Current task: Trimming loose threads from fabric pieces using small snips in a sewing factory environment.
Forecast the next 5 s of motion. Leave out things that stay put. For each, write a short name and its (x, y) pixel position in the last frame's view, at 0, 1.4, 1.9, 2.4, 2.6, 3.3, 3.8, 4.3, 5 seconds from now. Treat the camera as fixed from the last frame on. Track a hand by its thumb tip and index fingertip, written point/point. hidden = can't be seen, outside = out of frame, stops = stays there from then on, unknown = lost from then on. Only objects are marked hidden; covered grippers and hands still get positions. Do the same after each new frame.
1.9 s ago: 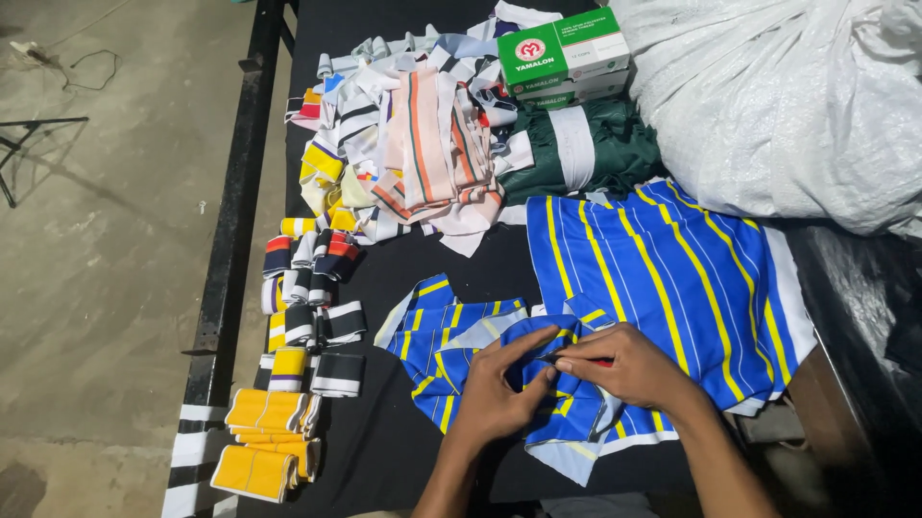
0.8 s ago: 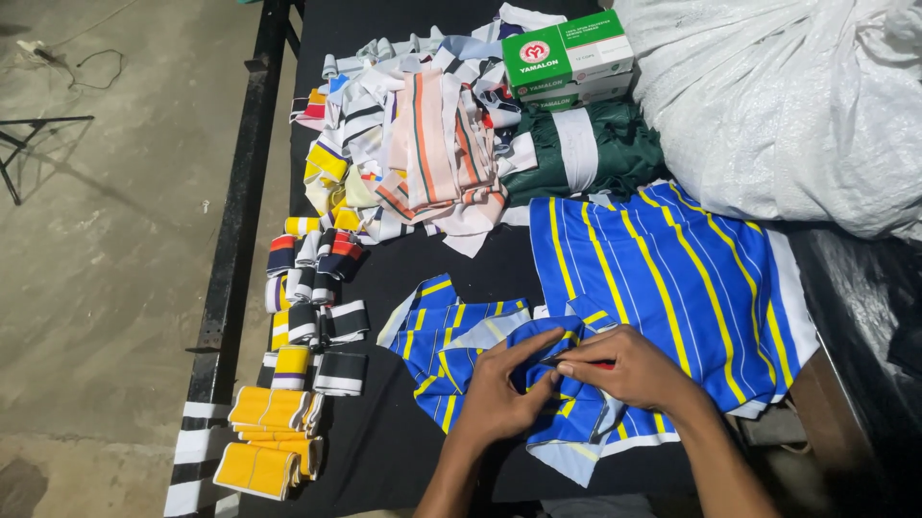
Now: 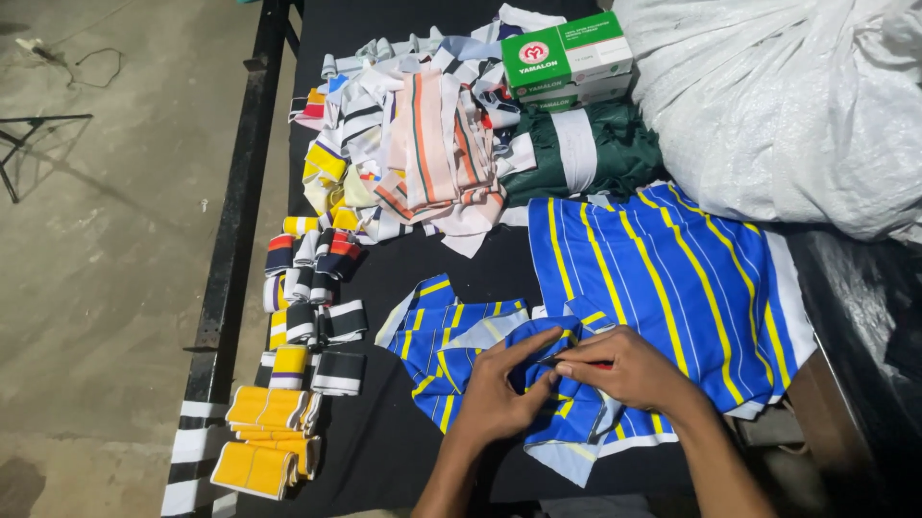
red and green thread snips: (585, 363) (582, 365) (584, 366) (583, 365) (583, 367) (584, 367) (583, 366) (602, 334) (610, 338)
blue fabric strip with yellow stripe: hidden hidden hidden hidden hidden hidden hidden (544, 361) (548, 341)
left hand: (556, 374)/(563, 329) (559, 374)/(566, 331) (560, 376)/(566, 330) (561, 376)/(567, 330) (561, 377)/(567, 331) (561, 378)/(567, 332) (558, 381)/(566, 331) (528, 378)/(545, 314) (512, 344)/(506, 343)
right hand: (559, 370)/(549, 363) (558, 373)/(549, 365) (561, 372)/(550, 365) (556, 373)/(552, 375) (557, 376)/(551, 373) (556, 376)/(555, 381) (557, 374)/(563, 382) (572, 347)/(561, 324) (590, 348)/(582, 342)

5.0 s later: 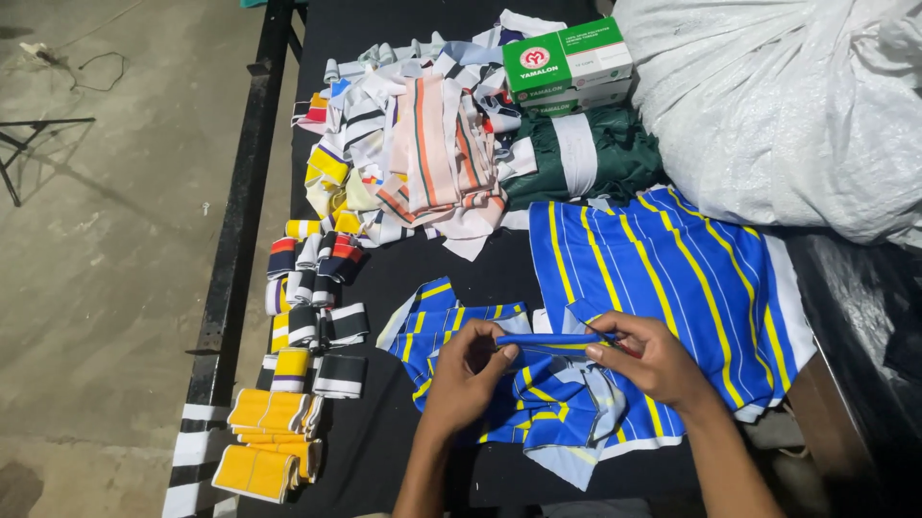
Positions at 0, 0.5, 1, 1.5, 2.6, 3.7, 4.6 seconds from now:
red and green thread snips: (611, 340) (603, 339) (606, 340) (602, 337) (585, 362) stops
blue fabric strip with yellow stripe: (549, 342) (549, 344) (542, 346) (540, 336) (527, 331) stops
left hand: (513, 346)/(507, 345) (514, 351)/(539, 348) (537, 369)/(546, 367) (527, 356)/(534, 345) (541, 362)/(541, 338) (549, 363)/(547, 338) (555, 366)/(551, 337)
right hand: (591, 350)/(583, 344) (582, 345)/(574, 338) (583, 345)/(571, 338) (577, 342)/(562, 319) (563, 369)/(549, 350) stops

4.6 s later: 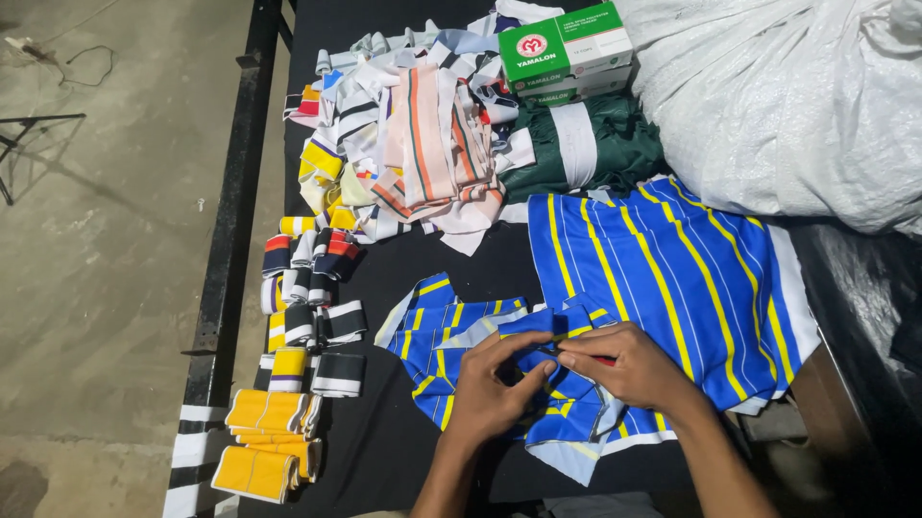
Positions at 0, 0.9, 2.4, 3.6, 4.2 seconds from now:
right hand: (564, 364)/(552, 346) (564, 371)/(551, 360) (559, 373)/(555, 379) (559, 375)/(581, 392) (559, 377)/(565, 389)

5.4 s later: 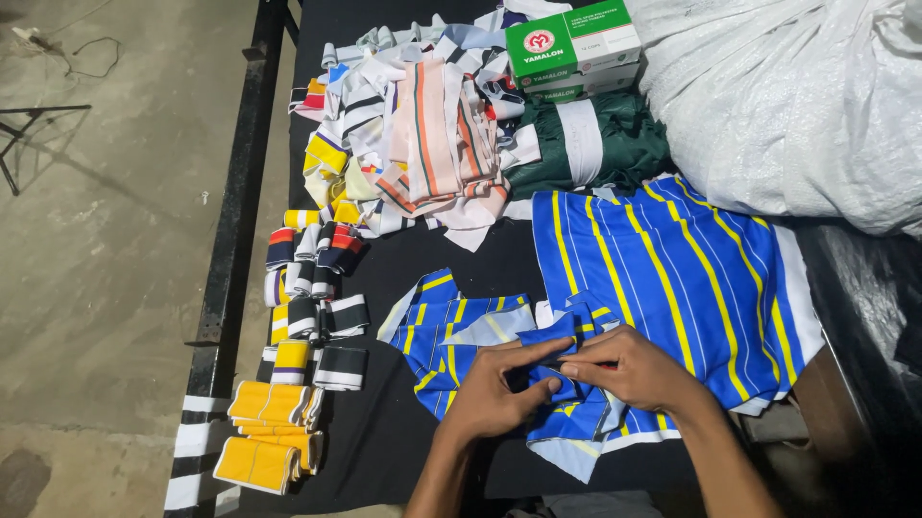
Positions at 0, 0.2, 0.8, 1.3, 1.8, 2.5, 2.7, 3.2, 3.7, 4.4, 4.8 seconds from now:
red and green thread snips: (594, 363) (594, 363) (592, 364) (590, 363) (586, 355) (595, 347) (608, 331) (606, 335) (605, 333) (588, 357) (586, 357)
left hand: (556, 382)/(566, 340) (555, 382)/(567, 340) (556, 384)/(569, 339) (536, 369)/(563, 335) (539, 352)/(533, 343) (541, 357)/(543, 321) (544, 372)/(548, 312) (550, 367)/(548, 330) (548, 363)/(554, 350) (541, 354)/(544, 330) (551, 362)/(555, 337)
right hand: (563, 373)/(553, 367) (563, 374)/(553, 368) (562, 375)/(553, 374) (565, 372)/(554, 375) (574, 364)/(560, 351) (577, 357)/(561, 335) (576, 344)/(566, 320) (577, 342)/(575, 329) (578, 339)/(572, 320) (567, 367)/(554, 350) (567, 365)/(556, 347)

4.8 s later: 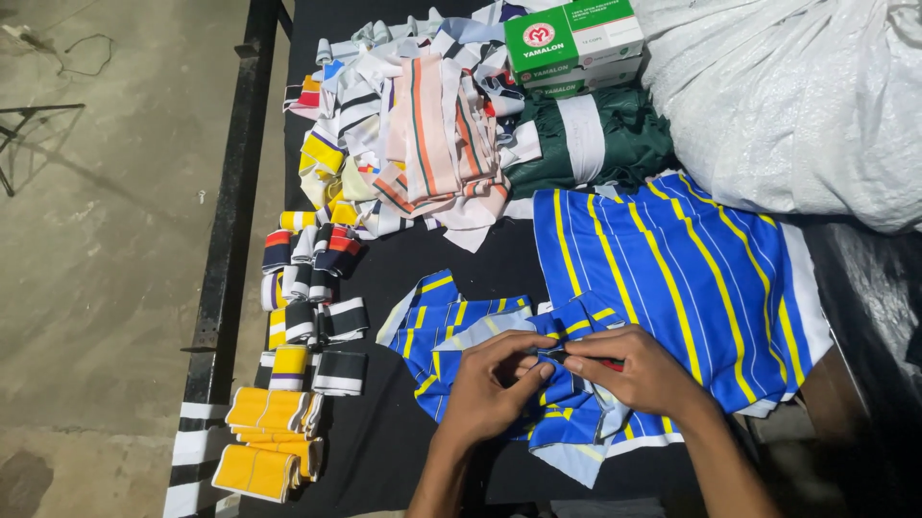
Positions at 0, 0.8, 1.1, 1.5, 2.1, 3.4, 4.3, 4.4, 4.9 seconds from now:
red and green thread snips: (588, 360) (590, 357) (591, 357) (589, 360) (609, 306) hidden (632, 390) (632, 390) (579, 352)
small blue and yellow striped garment piece: (530, 386) (531, 385) (532, 385) (532, 387) (529, 389) (509, 404) (540, 422) (540, 422) (528, 386)
blue fabric strip with yellow stripe: (546, 332) (545, 329) (546, 329) (546, 331) (529, 331) (580, 342) (459, 114) (449, 84) (400, 110)
left hand: (553, 367)/(556, 341) (551, 366)/(554, 340) (555, 368)/(561, 342) (552, 365)/(556, 340) (475, 331)/(460, 333) (502, 382)/(542, 378) (475, 265)/(443, 235) (477, 267)/(447, 235) (542, 389)/(544, 365)
right hand: (568, 368)/(557, 350) (569, 366)/(554, 351) (568, 367)/(554, 353) (568, 371)/(554, 352) (611, 318)/(613, 292) (621, 378)/(628, 337) (473, 57)/(469, 2) (486, 74)/(475, 15) (567, 332)/(566, 326)

